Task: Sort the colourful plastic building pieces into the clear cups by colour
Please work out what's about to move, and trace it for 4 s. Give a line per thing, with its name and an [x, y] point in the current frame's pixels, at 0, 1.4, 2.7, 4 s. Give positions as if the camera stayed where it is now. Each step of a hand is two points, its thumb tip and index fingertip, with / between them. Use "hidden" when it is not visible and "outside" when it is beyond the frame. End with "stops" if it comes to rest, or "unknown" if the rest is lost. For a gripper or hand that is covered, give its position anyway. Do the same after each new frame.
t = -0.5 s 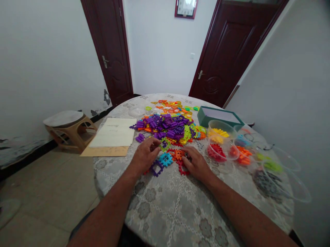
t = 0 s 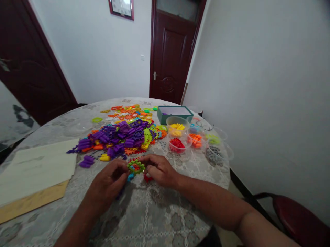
red square frame piece: [147, 176] [150, 177] [135, 166] [135, 166]
red gear piece: [133, 166] [133, 166] [119, 168] hidden
light blue gear piece: [130, 177] [124, 175] hidden [103, 174]
left hand: [129, 171]/[127, 172] [126, 180]/[127, 166] [116, 169]/[118, 159] unknown
right hand: [145, 169]/[136, 163] [153, 176]/[154, 168] [142, 174]/[138, 166] [143, 169]/[142, 167]

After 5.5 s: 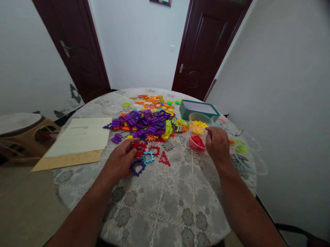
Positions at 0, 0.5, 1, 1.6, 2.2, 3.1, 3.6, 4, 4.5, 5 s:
red square frame piece: [154, 151] [154, 151] [154, 151] [154, 151] [156, 155] [146, 151] [164, 158] [161, 161] [148, 151] [151, 153]
red gear piece: [139, 148] [139, 147] [141, 151] [142, 150] [148, 157] [141, 152] [151, 158] [153, 158] [143, 151] [146, 153]
red triangle piece: [164, 159] [163, 161] [166, 153] [165, 153] [164, 158] [162, 154] [155, 171] [155, 171] [157, 183] [158, 185]
left hand: [140, 150]/[141, 141] [138, 149]/[139, 142] [142, 152]/[144, 144] [144, 153]/[145, 144] [151, 160]/[155, 151] [142, 155]/[145, 143] [153, 159]/[155, 150] [157, 163]/[159, 151] [146, 153]/[146, 142] [149, 158]/[149, 144]
right hand: [208, 134]/[204, 131] [164, 165]/[160, 156] [171, 158]/[169, 157] [173, 155]/[167, 147] [165, 161]/[159, 153] [166, 158]/[165, 158] [169, 151]/[168, 161] [165, 156]/[166, 164] [162, 182]/[161, 175] [162, 186]/[160, 183]

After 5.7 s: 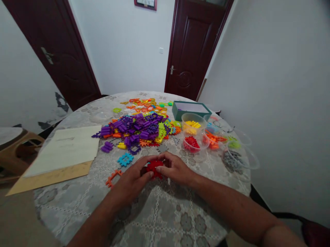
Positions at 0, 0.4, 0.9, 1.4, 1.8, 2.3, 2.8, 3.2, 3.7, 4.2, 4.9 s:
red square frame piece: [155, 168] [189, 135] hidden hidden hidden hidden hidden hidden hidden hidden hidden
red gear piece: [153, 167] [188, 135] hidden hidden hidden hidden hidden hidden hidden hidden hidden
red triangle piece: [157, 170] [190, 137] hidden hidden hidden hidden hidden hidden hidden hidden hidden
light blue gear piece: [125, 160] [125, 160] [125, 160] [125, 160] [125, 161] [130, 159] [154, 165] [161, 166] [195, 144] hidden hidden
light blue square frame piece: [145, 168] [145, 168] [146, 166] [152, 168] [160, 165] [160, 164] [159, 163] [166, 162] [196, 142] hidden hidden
purple square frame piece: [130, 178] [130, 178] [130, 178] [130, 178] [130, 178] [130, 178] [130, 178] [130, 178] [130, 178] [130, 178] [138, 179]
orange square frame piece: [114, 179] [114, 179] [114, 179] [114, 179] [114, 179] [114, 179] [114, 179] [114, 179] [114, 179] [117, 179] [132, 176]
left hand: [154, 173]/[159, 157] [146, 164]/[146, 150] [146, 174]/[150, 159] [152, 174]/[156, 154] [123, 161]/[127, 150] [127, 166]/[130, 153] [145, 169]/[155, 151] [151, 170]/[162, 156] [128, 169]/[129, 153] [117, 184]/[122, 162] [133, 182]/[135, 173]
right hand: [156, 170]/[156, 161] [188, 140]/[187, 134] [198, 134]/[196, 130] [159, 167]/[156, 159] [161, 164]/[158, 161] [161, 161]/[158, 159] [161, 159]/[161, 160] [159, 164]/[162, 159] [197, 144]/[189, 137] [219, 117]/[220, 117] [149, 182]/[145, 170]

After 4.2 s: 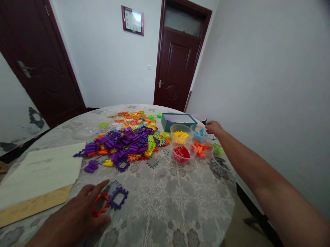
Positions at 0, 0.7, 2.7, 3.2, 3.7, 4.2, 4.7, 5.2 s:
purple square frame piece: [119, 198] [127, 200] [178, 116] [180, 139] [184, 136] [181, 135] hidden hidden
orange square frame piece: [101, 204] [118, 198] [130, 183] [133, 183] [132, 181] [132, 179] [133, 178] [146, 186]
left hand: [101, 210]/[108, 183] [120, 205]/[123, 194] [128, 184]/[132, 177] [130, 185]/[134, 182] [129, 185]/[132, 181] [128, 183]/[132, 180] [129, 182]/[132, 176] [137, 186]/[138, 180]
right hand: [202, 128]/[203, 127] [138, 201]/[134, 188] [178, 121]/[178, 109] [163, 160]/[156, 158] [184, 133]/[183, 132] [184, 134]/[183, 133] [176, 122]/[174, 121] [149, 181]/[145, 179]

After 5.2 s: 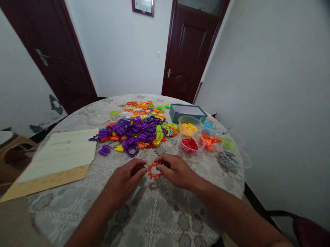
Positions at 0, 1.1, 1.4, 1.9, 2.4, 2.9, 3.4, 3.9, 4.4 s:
clear cup of red pieces: [190, 144] [190, 144] [192, 146] [210, 159] [213, 159] [189, 142] stops
clear cup of grey pieces: [230, 161] [230, 161] [230, 161] [230, 161] [230, 161] [230, 161] [240, 160] [225, 158] [217, 158]
left hand: [146, 170]/[147, 165] [147, 171]/[145, 153] [155, 176]/[155, 154] stops
right hand: [157, 167]/[153, 165] [220, 134]/[217, 132] [188, 155]/[185, 154] [187, 143]/[184, 143] [217, 168]/[214, 164] [188, 148]/[186, 147] [235, 160]/[233, 155] [219, 169]/[213, 163] [214, 169]/[207, 164]

